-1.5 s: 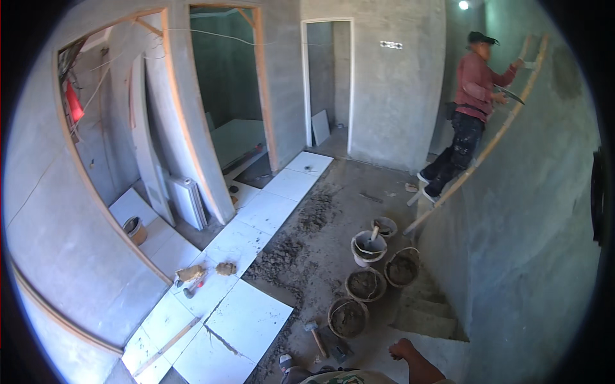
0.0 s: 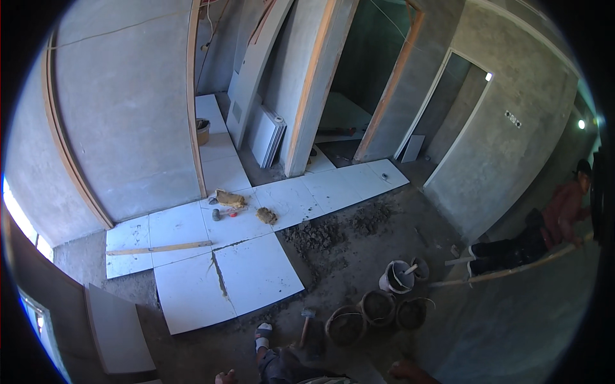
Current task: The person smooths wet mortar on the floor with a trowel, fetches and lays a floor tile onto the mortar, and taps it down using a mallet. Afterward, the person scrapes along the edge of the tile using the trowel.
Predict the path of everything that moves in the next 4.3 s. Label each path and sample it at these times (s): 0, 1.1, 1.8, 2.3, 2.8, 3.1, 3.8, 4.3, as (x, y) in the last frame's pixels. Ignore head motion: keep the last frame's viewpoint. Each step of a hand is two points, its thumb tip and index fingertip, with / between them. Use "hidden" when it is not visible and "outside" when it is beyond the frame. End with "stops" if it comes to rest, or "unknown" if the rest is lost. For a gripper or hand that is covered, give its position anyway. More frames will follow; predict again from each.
left hand: (224, 374)/(229, 374) (187, 339)/(187, 343) (159, 339)/(164, 343) (164, 357)/(168, 353) (164, 351)/(169, 351) (165, 352)/(170, 351) (214, 311)/(222, 316) (230, 303)/(234, 307)
right hand: (389, 374)/(395, 373) (330, 377)/(332, 382) (309, 363)/(317, 369) (303, 359)/(311, 363) (307, 367)/(314, 373) (310, 367)/(315, 373) (295, 315)/(300, 317) (289, 316)/(293, 323)

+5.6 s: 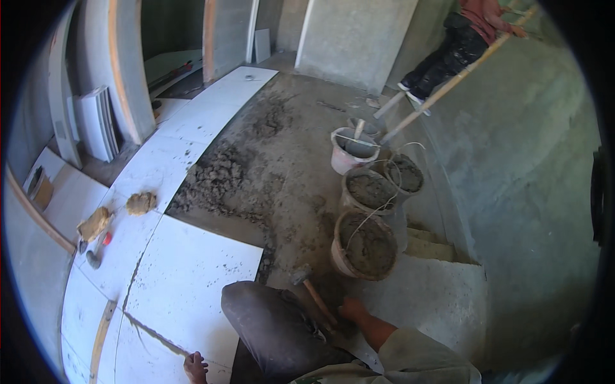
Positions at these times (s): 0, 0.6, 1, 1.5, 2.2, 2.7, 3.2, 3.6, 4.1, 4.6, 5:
rectangular mortar trowel: (335, 299) (352, 299) (296, 250) (190, 208) (306, 251) (227, 214) (216, 226) (229, 228) (239, 187) (205, 217) (226, 188)
left hand: (195, 352)/(197, 355) (206, 340)/(194, 339) (219, 303)/(189, 302) stops
right hand: (338, 311)/(344, 304) (356, 317)/(363, 306) (300, 267)/(310, 259) (175, 213)/(186, 216) (295, 264)/(308, 259) (220, 232)/(229, 227) (209, 243)/(216, 236) (225, 246)/(230, 238) (229, 205)/(237, 200) (199, 235)/(204, 228) (216, 206)/(224, 200)

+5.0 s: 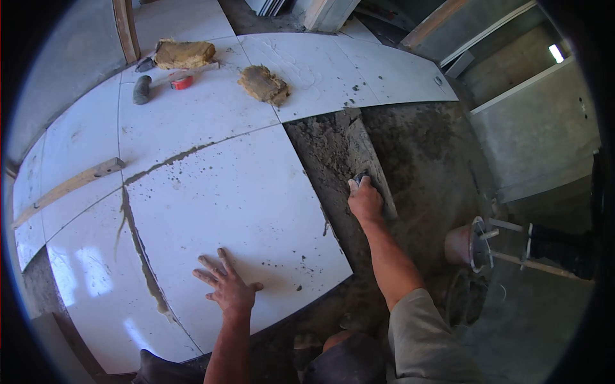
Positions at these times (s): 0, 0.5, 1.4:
rectangular mortar trowel: (370, 169) (345, 203) (398, 266)
right hand: (351, 181)/(362, 183) (331, 225)/(344, 223) (395, 267)/(389, 271)

